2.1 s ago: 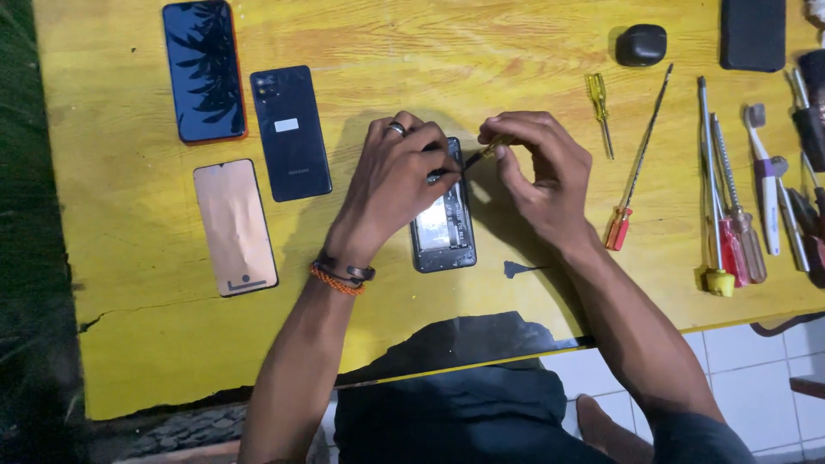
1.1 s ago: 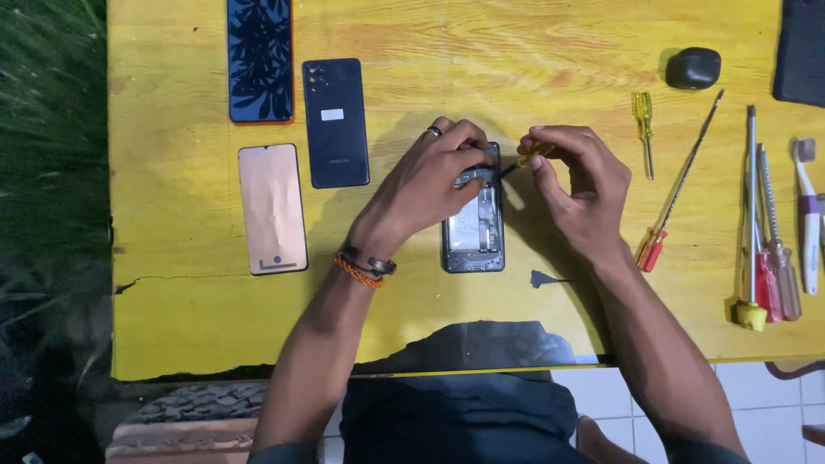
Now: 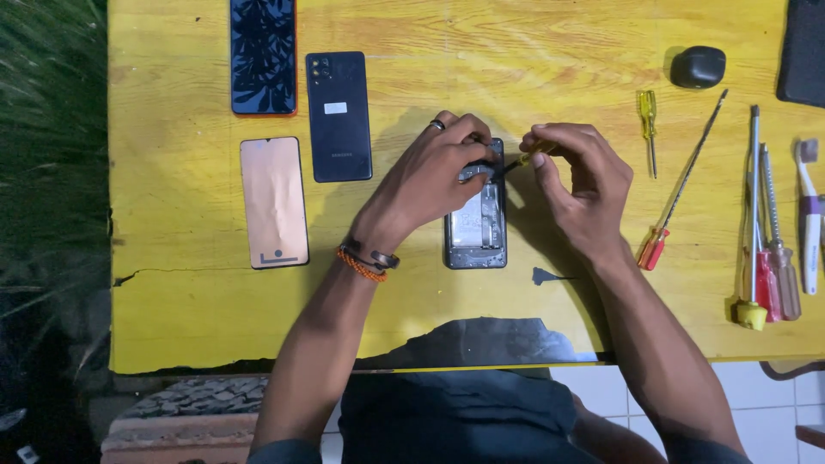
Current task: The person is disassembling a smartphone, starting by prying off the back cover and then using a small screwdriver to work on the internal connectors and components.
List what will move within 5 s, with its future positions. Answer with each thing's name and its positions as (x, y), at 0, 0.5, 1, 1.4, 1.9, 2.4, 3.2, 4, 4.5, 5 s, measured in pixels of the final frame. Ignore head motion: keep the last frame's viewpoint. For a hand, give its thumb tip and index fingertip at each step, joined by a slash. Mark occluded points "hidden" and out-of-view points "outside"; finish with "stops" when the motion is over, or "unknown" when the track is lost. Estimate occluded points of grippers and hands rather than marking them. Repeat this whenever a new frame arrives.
right hand: (537, 150)/(538, 128) (531, 152)/(532, 130) (527, 156)/(520, 135) (534, 151)/(527, 129) (520, 159)/(520, 135) (529, 146)/(527, 120) (525, 157)/(522, 126) stops

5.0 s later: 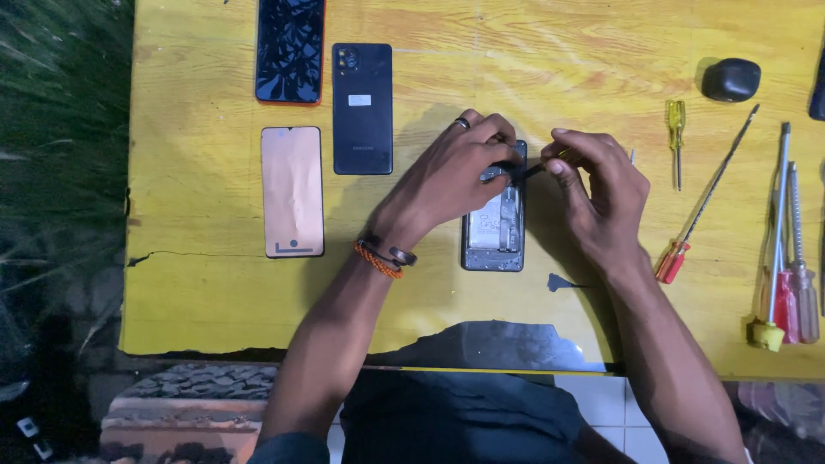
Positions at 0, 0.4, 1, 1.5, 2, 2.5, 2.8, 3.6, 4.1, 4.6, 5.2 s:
left hand: (505, 179)/(511, 169) (505, 177)/(512, 168) (504, 179)/(514, 168) (524, 173)/(528, 162) (546, 172)/(533, 167) (549, 174)/(531, 165) (519, 149)/(528, 137) (494, 136)/(508, 136) (494, 136)/(505, 136) (497, 140)/(509, 139) (503, 175)/(509, 174)
right hand: (554, 157)/(556, 129) (551, 156)/(557, 125) (541, 164)/(538, 138) (559, 159)/(550, 126) (559, 158)/(553, 124) (544, 166)/(558, 123) (563, 154)/(552, 132) (559, 157)/(557, 124) (551, 162)/(555, 140) (553, 160)/(557, 130) (579, 140)/(581, 114)

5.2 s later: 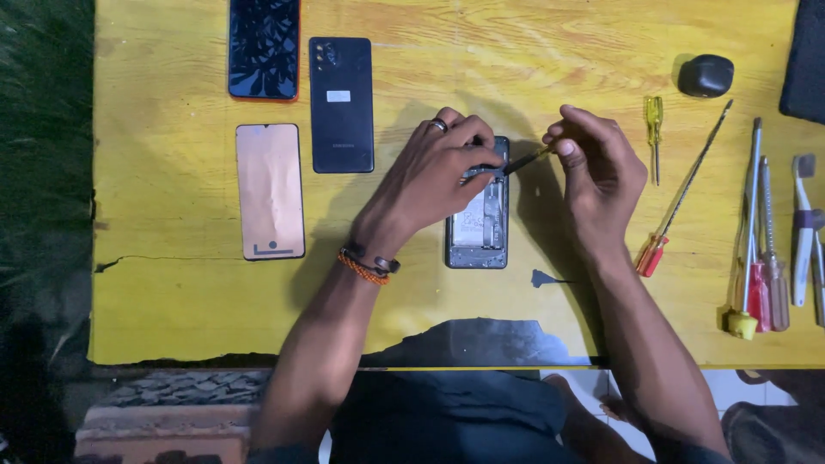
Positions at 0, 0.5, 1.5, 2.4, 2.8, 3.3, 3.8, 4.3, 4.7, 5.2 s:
small yellow-handled screwdriver with black shaft: (541, 151) (554, 139) (539, 124) (529, 122) (538, 119) (525, 126) (525, 124) (529, 119) (528, 119) (533, 112)
left hand: (487, 173)/(494, 171) (491, 177)/(497, 168) (494, 177)/(497, 143) (492, 175)/(498, 146) (493, 176)/(497, 145) (512, 143)/(510, 122) (510, 138)/(510, 132) (510, 138)/(512, 126) (518, 143)/(516, 116) (522, 127)/(529, 126)
right hand: (562, 137)/(564, 110) (585, 118)/(599, 88) (545, 113)/(554, 91) (526, 111)/(537, 90) (570, 114)/(544, 87) (533, 112)/(531, 87) (532, 111)/(536, 85) (536, 104)/(538, 84) (535, 104)/(546, 79) (555, 103)/(533, 84)

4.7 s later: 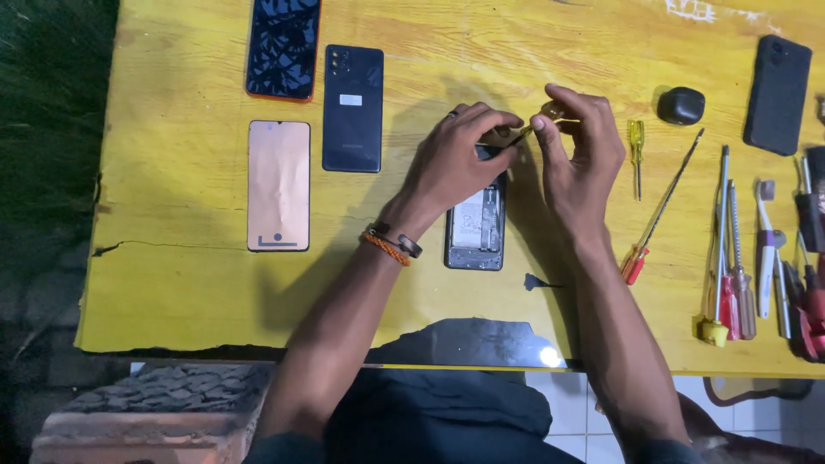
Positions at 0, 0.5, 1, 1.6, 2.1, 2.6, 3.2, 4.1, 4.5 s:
small yellow-handled screwdriver with black shaft: (531, 128) (536, 122) (536, 122) (539, 122) (542, 121) stops
left hand: (520, 151)/(518, 127) (524, 136)/(530, 136) (542, 144)/(533, 138) (526, 139)/(528, 142) (527, 140)/(530, 129) (529, 135)/(528, 127) stops
right hand: (538, 114)/(548, 92) (556, 115)/(537, 96) (543, 118)/(543, 88) (545, 119)/(548, 83) (538, 123)/(548, 92) (534, 119)/(544, 96) (547, 122)/(546, 98) stops

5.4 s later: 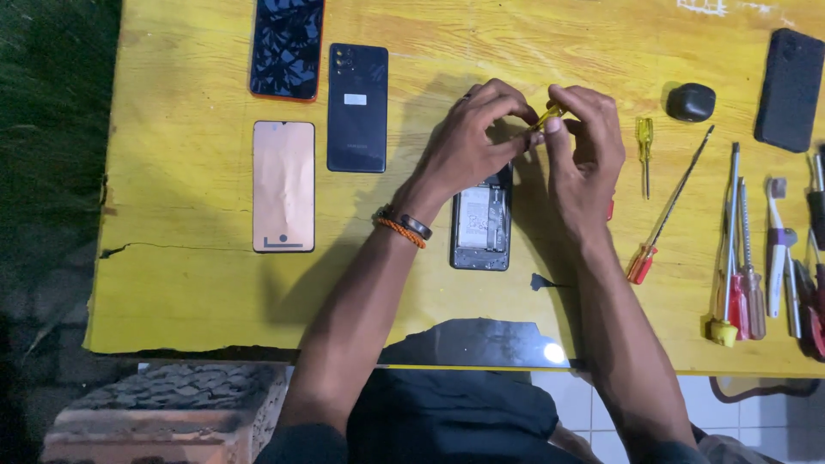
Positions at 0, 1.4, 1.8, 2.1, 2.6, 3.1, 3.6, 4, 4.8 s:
small yellow-handled screwdriver with black shaft: (544, 120) (601, 120) (602, 122) (606, 122) (618, 121) (616, 119) (617, 121) (619, 121) (673, 111)
left hand: (539, 138)/(529, 126) (490, 150)/(506, 164) (492, 154)/(511, 145) (499, 144)/(511, 147) (486, 147)/(506, 141) (492, 143)/(504, 160) (504, 143)/(511, 150) (519, 156)/(505, 160) (555, 125)/(547, 136)
right hand: (554, 118)/(554, 91) (623, 101)/(643, 79) (620, 102)/(641, 81) (625, 101)/(643, 81) (635, 102)/(655, 80) (629, 103)/(651, 81) (633, 102)/(654, 80) (634, 102)/(654, 80) (703, 96)/(729, 75)

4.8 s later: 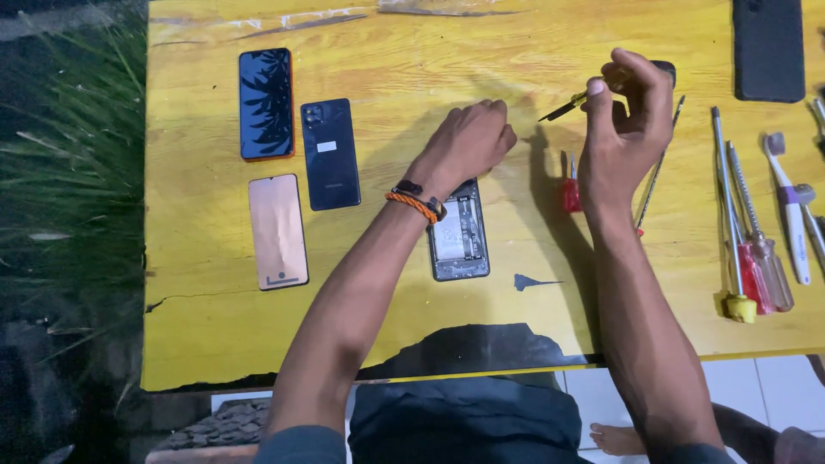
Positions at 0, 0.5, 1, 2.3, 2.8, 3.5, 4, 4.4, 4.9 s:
small yellow-handled screwdriver with black shaft: (577, 99) (590, 96) (547, 108) (435, 141) stops
left hand: (503, 130)/(499, 142) (505, 117)/(512, 128) (429, 144)/(433, 139) (410, 169)/(414, 165) (408, 169)/(410, 164) (413, 175)/(411, 166) (415, 174)/(416, 167) (419, 174)/(419, 168) (432, 196)/(425, 170)
right hand: (601, 80)/(614, 57) (615, 75)/(630, 53) (558, 90)/(580, 62) (440, 135)/(441, 107) (433, 134)/(437, 107) (431, 133)/(434, 108) (423, 139)/(423, 113) (432, 132)/(415, 117) (436, 132)/(425, 107)

